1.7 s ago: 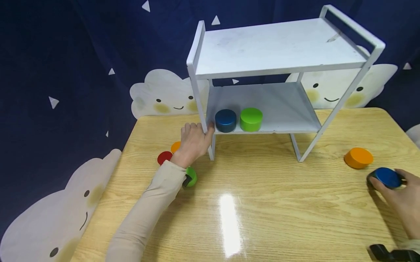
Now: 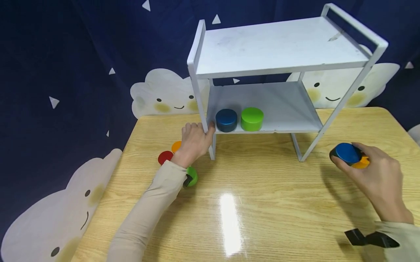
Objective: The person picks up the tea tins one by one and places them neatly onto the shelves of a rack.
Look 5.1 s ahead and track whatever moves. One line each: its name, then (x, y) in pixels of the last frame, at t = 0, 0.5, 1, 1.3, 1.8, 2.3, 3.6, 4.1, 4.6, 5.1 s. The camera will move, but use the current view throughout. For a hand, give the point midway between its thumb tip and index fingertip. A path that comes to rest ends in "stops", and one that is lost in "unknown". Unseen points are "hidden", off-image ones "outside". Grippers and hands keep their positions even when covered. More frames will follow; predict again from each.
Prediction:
blue round tea tin: (346, 155) (340, 150) (332, 147) (328, 144) (315, 136) (300, 128) (280, 118) stops
right hand: (345, 153) (339, 148) (331, 145) (327, 142) (314, 135) (299, 127) (277, 117) (277, 116) (279, 115) (307, 131)

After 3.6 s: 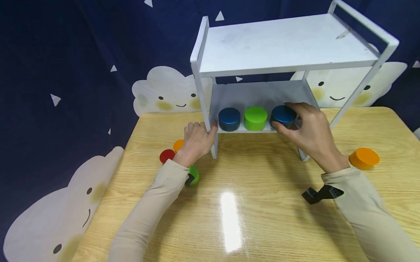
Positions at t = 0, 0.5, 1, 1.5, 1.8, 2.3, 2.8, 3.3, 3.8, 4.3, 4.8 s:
right hand: (281, 116) (281, 116) (283, 115) (312, 131) (324, 138) (337, 148) (351, 150) (360, 151) (364, 152) (367, 155) (367, 155)

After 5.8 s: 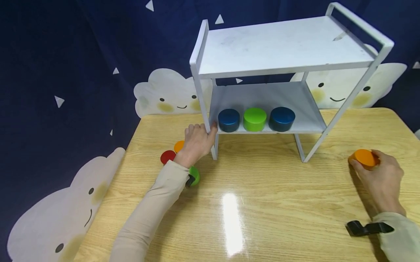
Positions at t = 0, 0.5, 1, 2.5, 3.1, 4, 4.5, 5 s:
orange oval tea tin: (363, 159) (359, 157) (356, 154) (346, 149) (322, 142) (311, 127) (310, 123) (308, 118)
right hand: (366, 156) (363, 153) (358, 151) (346, 144) (321, 139) (310, 126) (307, 123) (306, 117)

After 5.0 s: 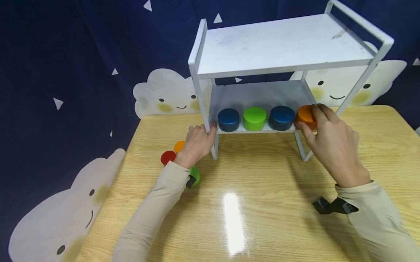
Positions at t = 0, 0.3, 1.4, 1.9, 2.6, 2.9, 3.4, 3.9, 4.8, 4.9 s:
left hand: (212, 132) (212, 132) (213, 132) (213, 131) (211, 132) (210, 136) (207, 152) (203, 167) (199, 174) (200, 174)
right hand: (306, 116) (306, 115) (335, 121) (334, 127) (330, 127) stops

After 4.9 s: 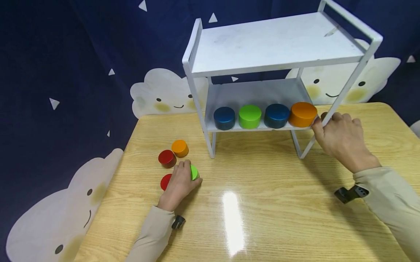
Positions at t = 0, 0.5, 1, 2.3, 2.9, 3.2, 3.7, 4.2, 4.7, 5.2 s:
green oval tea tin: (193, 172) (194, 170) (196, 167) (217, 152) (230, 140) (240, 133) (262, 119) (278, 101) (289, 81) (313, 65)
left hand: (197, 173) (199, 170) (201, 168) (225, 152) (238, 140) (249, 132) (268, 119) (285, 102) (298, 84) (319, 71)

